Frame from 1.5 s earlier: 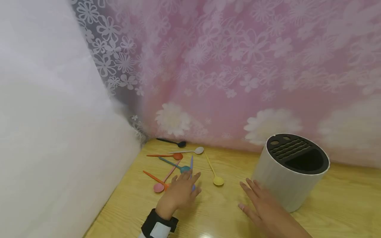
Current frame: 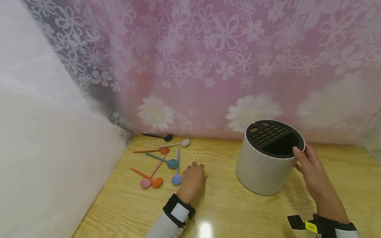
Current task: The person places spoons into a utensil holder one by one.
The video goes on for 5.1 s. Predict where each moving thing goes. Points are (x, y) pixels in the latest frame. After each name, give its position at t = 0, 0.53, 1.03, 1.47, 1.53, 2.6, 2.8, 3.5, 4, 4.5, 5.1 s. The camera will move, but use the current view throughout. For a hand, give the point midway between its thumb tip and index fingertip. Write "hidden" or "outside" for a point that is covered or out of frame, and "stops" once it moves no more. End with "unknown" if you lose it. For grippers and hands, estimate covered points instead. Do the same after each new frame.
white cylindrical utensil holder with black top: (270, 157) (269, 158) (269, 157) (266, 161) (266, 161) (260, 161) (258, 162) (242, 165) (238, 167) stops
yellow spoon: (199, 163) (203, 161) (212, 178) (210, 179) (210, 180) (223, 143) (233, 115) (242, 124) (244, 138) (245, 153) (242, 150)
left hand: (206, 174) (205, 173) (216, 175) (214, 171) (214, 172) (226, 151) (241, 126) (247, 128) (250, 141) (256, 138) (238, 148)
right hand: (298, 144) (297, 143) (297, 142) (293, 144) (294, 144) (278, 168) (276, 169) (260, 169) (257, 170) stops

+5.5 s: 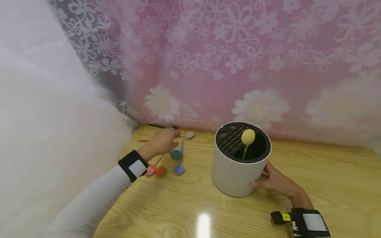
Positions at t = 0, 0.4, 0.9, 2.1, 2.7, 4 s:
teal spoon: (172, 153) (169, 151) (173, 144) (273, 116) (264, 125) (239, 152)
left hand: (182, 142) (168, 148) (170, 144) (271, 131) (264, 137) (207, 143)

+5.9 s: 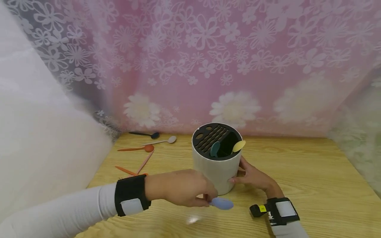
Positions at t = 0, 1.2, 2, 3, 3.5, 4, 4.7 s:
periwinkle blue spoon: (211, 202) (225, 138) (227, 143) stops
bright orange spoon: (131, 173) hidden hidden (137, 175) (140, 167) (158, 136) (219, 121)
left hand: (212, 205) (227, 145) (234, 139) (139, 165) (136, 166) (163, 145) (224, 132)

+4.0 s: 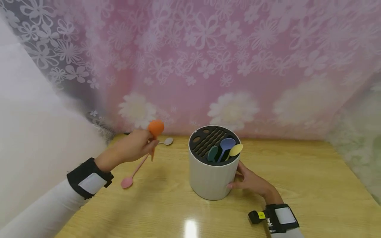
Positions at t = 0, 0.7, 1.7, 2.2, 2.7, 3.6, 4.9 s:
white cylindrical utensil holder with black top: (214, 163) hidden (214, 165) (214, 165) (213, 163) hidden (208, 170)
bright orange spoon: (154, 139) (221, 126) (223, 138) (213, 149) stops
pink spoon: (134, 174) (134, 174) hidden hidden hidden (146, 177) (244, 153)
left hand: (160, 148) (225, 137) (225, 149) (236, 135) (219, 134) (148, 172) (240, 163)

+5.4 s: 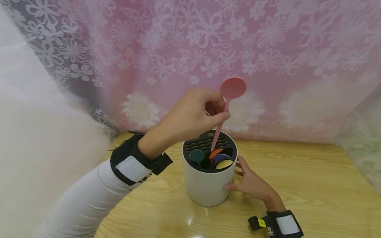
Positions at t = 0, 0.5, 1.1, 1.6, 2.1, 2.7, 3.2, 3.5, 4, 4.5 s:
pink spoon: (224, 113) (209, 132) (210, 154) (211, 158) stops
dark red-orange spoon: (132, 148) (132, 148) (132, 148) (132, 148) (134, 146) (135, 155) (136, 148) (151, 140) (203, 125) (202, 138)
left hand: (229, 117) (215, 135) (210, 138) (178, 132) (134, 147) (135, 157) (140, 150) (154, 144) (201, 136) (205, 144)

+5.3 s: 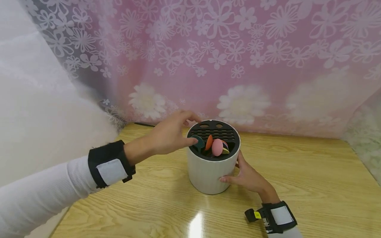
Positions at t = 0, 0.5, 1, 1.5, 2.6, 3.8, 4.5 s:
white spoon: (170, 132) (170, 132) (170, 133) (171, 137) (160, 134) (208, 130) (205, 147)
left hand: (201, 131) (172, 123) (170, 131) (171, 137) (166, 136) (212, 133) (210, 128)

